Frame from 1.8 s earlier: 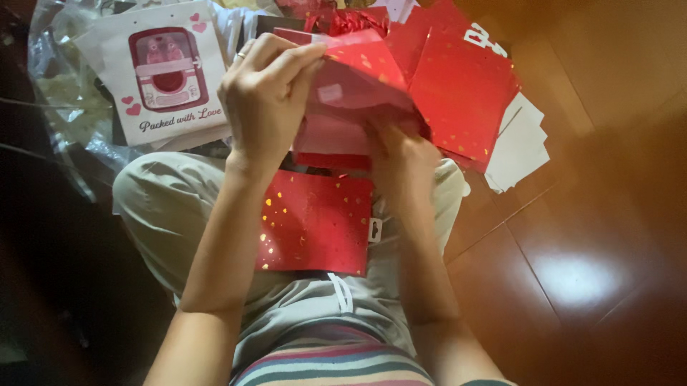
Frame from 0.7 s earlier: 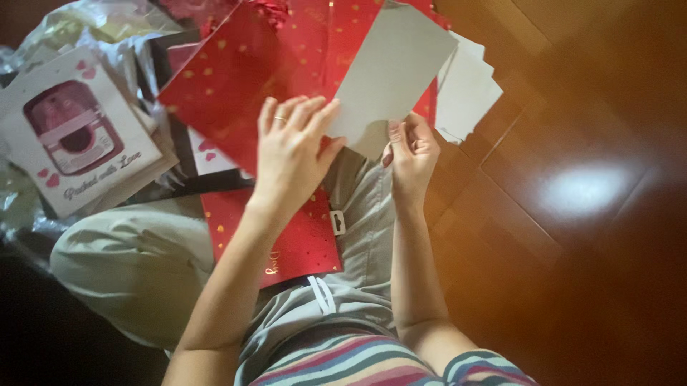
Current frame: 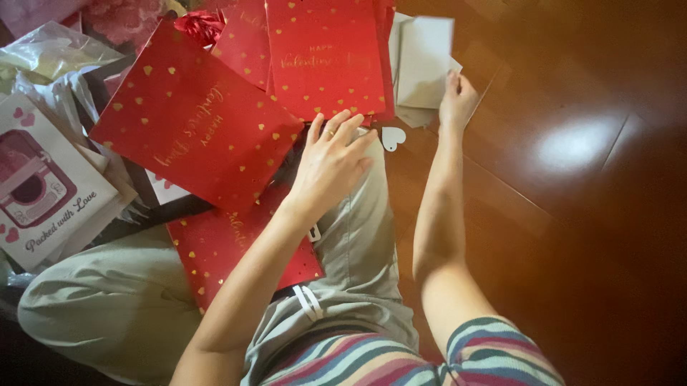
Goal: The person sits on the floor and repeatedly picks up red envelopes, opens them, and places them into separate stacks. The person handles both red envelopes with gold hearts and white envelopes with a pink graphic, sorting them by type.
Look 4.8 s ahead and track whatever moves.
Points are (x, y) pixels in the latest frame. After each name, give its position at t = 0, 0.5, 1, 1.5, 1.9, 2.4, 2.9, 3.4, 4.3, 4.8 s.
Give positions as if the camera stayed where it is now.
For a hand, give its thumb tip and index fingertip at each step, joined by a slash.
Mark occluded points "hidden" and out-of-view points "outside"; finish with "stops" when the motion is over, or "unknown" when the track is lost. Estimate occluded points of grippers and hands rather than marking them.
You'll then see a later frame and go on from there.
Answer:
red gift bag with gold hearts: (198, 118) (198, 118) (182, 154) (145, 176) (150, 119) (111, 137) (185, 119) stops
white gift bag with pink graphic: (163, 177) (163, 177) (163, 177) (163, 177) (163, 177) (163, 177) (163, 177) (142, 146) (138, 139) (133, 145)
left hand: (368, 163)/(371, 136) (261, 149)/(255, 135) (133, 179)/(97, 155) (103, 177)/(77, 152) (122, 152)/(128, 139) (121, 157)/(109, 145) (178, 191)/(169, 166) (187, 199)/(169, 168) (182, 181)/(183, 175) (163, 167)/(169, 162)
right hand: (454, 76)/(453, 73) (305, 92)/(305, 79) (235, 108)/(223, 84) (222, 114)/(204, 95) (233, 107)/(226, 112) (236, 107)/(244, 114) (315, 68)/(315, 62) (186, 181)/(184, 171) (180, 191)/(178, 183) (185, 179)/(176, 171)

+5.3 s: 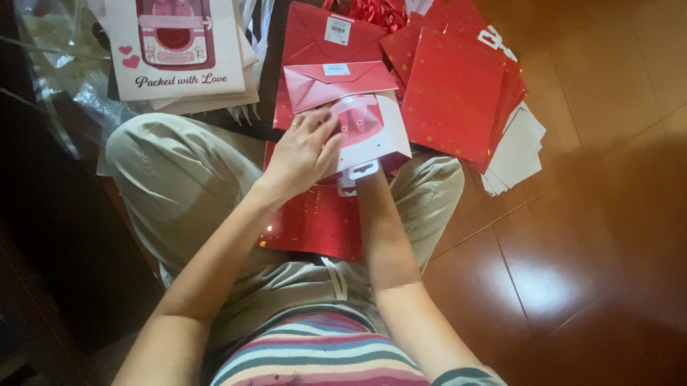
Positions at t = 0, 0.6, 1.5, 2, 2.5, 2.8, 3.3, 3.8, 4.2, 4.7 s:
white gift bag with pink graphic: (346, 118) (346, 121) (346, 103) (351, 92) (353, 73) (340, 83) (355, 72) (346, 59) (338, 58) (424, 62)
left hand: (341, 148)/(339, 127) (350, 132)/(332, 83) (347, 125)/(351, 116) (352, 79)/(357, 86) (313, 64)/(289, 11) (296, 58)/(279, 10) (300, 85)/(279, 4) (322, 77)/(285, 26) (303, 84)/(271, 42) (330, 96)/(323, 69)
right hand: (337, 99)/(339, 87) (336, 96)/(340, 85) (336, 97)/(341, 87) (338, 90)/(337, 78) (336, 127)/(344, 118) (372, 165)/(422, 108) (379, 122)/(426, 86) (363, 93)/(380, 74) (361, 92)/(375, 75) (460, 100)/(469, 89)

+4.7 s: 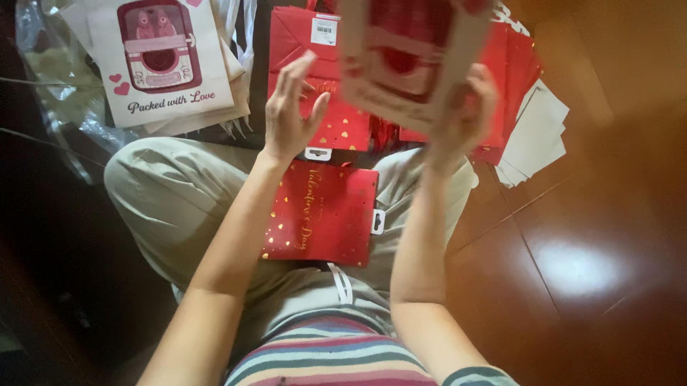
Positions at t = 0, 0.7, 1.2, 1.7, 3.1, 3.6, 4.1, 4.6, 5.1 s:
white gift bag with pink graphic: (410, 51) (470, 85) stops
red gift bag with gold hearts: (319, 84) (321, 75) (322, 74) (321, 74) (318, 77) (350, 92) (345, 85) stops
left hand: (322, 94)/(311, 67) (293, 148)/(303, 111) (295, 141)/(304, 118) (295, 143)/(305, 118) (299, 81)/(303, 77) (334, 126)/(349, 111) (295, 45)/(321, 32) (321, 69)/(331, 59) (321, 52)/(324, 45)
right hand: (456, 89)/(465, 76) (413, 96)/(412, 82) (329, 99)/(339, 76) (346, 87)/(338, 77) (376, 66)/(371, 41) (340, 93)/(338, 79) (317, 82)/(313, 71) (322, 68)/(321, 58) (320, 56)/(321, 49)

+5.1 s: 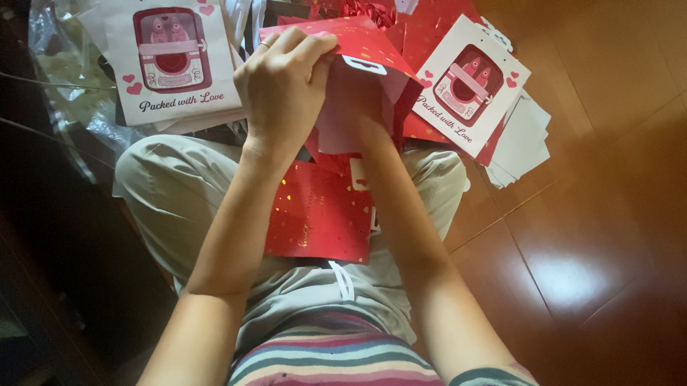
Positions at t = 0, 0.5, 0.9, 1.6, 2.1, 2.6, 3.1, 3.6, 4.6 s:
red gift bag with gold hearts: (349, 84) (352, 73) (308, 48) (308, 38) (308, 38) (308, 38) (308, 38) (308, 38) (322, 72)
white cardboard insert: hidden (354, 112) (435, 87) (515, 159) (528, 161) (527, 144) stops
left hand: (327, 49)/(330, 42) (303, 40)/(310, 23) (349, 86)/(374, 69) (478, 196)/(504, 167) (496, 208)/(526, 186) (486, 198)/(516, 175) (420, 144)/(440, 103) (320, 118)/(303, 76) (244, 75)/(239, 36)
right hand: (322, 56)/(323, 48) (384, 126)/(385, 118) (445, 131)/(443, 133) (532, 187)/(525, 181) (539, 186)/(537, 180) (537, 157)/(539, 148) (454, 110)/(455, 97) (343, 123)/(353, 90) (399, 110)/(395, 72)

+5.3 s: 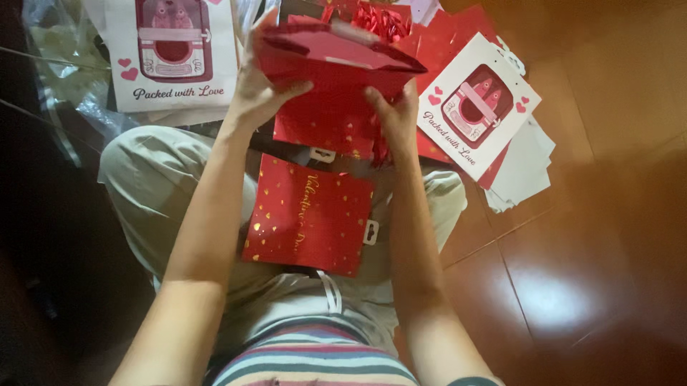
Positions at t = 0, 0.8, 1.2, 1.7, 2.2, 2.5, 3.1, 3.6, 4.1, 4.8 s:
red gift bag with gold hearts: (335, 73) (390, 59) (457, 94) stops
red gift bag with gold hearts: (324, 120) (324, 120) (324, 120) (325, 70) (348, 110) (341, 96) (353, 84) (358, 86) (364, 73) (319, 72)
white cardboard insert: hidden hidden hidden hidden hidden hidden hidden hidden (376, 157) (448, 108)
left hand: (311, 87)/(274, 19) (330, 111)/(320, 60) (312, 150)/(320, 101) (316, 119)/(314, 107) (333, 142)/(340, 140) (336, 102)/(341, 101) (358, 49)/(356, 36) (350, 41)/(347, 32) (318, 20)/outside (310, 59)/(306, 43)
right hand: (364, 85)/(383, 66) (454, 99)/(455, 103) (509, 118)/(524, 108) (348, 133)/(341, 117) (336, 133)/(336, 119) (331, 112)/(335, 91) (324, 61)/(331, 37) (315, 80)/(323, 57) (420, 161)/(424, 150) (452, 126)/(484, 112)

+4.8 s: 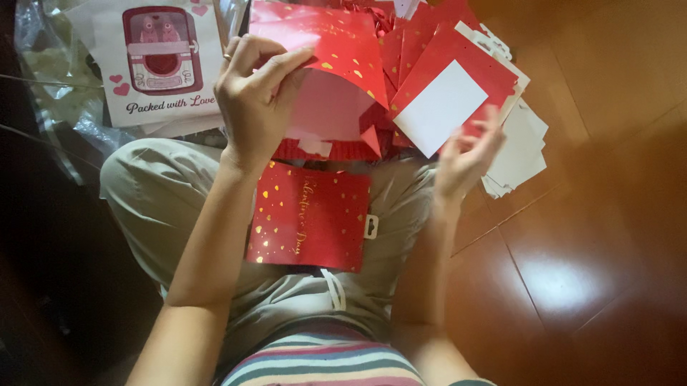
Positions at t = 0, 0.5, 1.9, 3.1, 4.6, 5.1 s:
red gift bag with gold hearts: (320, 77) (348, 88) (316, 67) (357, 34) (483, 76) (483, 76)
white cardboard insert: (441, 108) (441, 108) (441, 108) (441, 108) (612, 161) (548, 149)
left hand: (311, 65)/(307, 49) (315, 77)/(324, 78) (299, 93)/(279, 59) (324, 73)/(330, 55) (490, 178)/(528, 148) (475, 175)/(503, 142)
right hand: (452, 125)/(484, 110) (372, 125)/(401, 75) (320, 107)/(341, 75) (383, 105)/(388, 76) (552, 189)/(568, 177) (536, 182)/(576, 193)

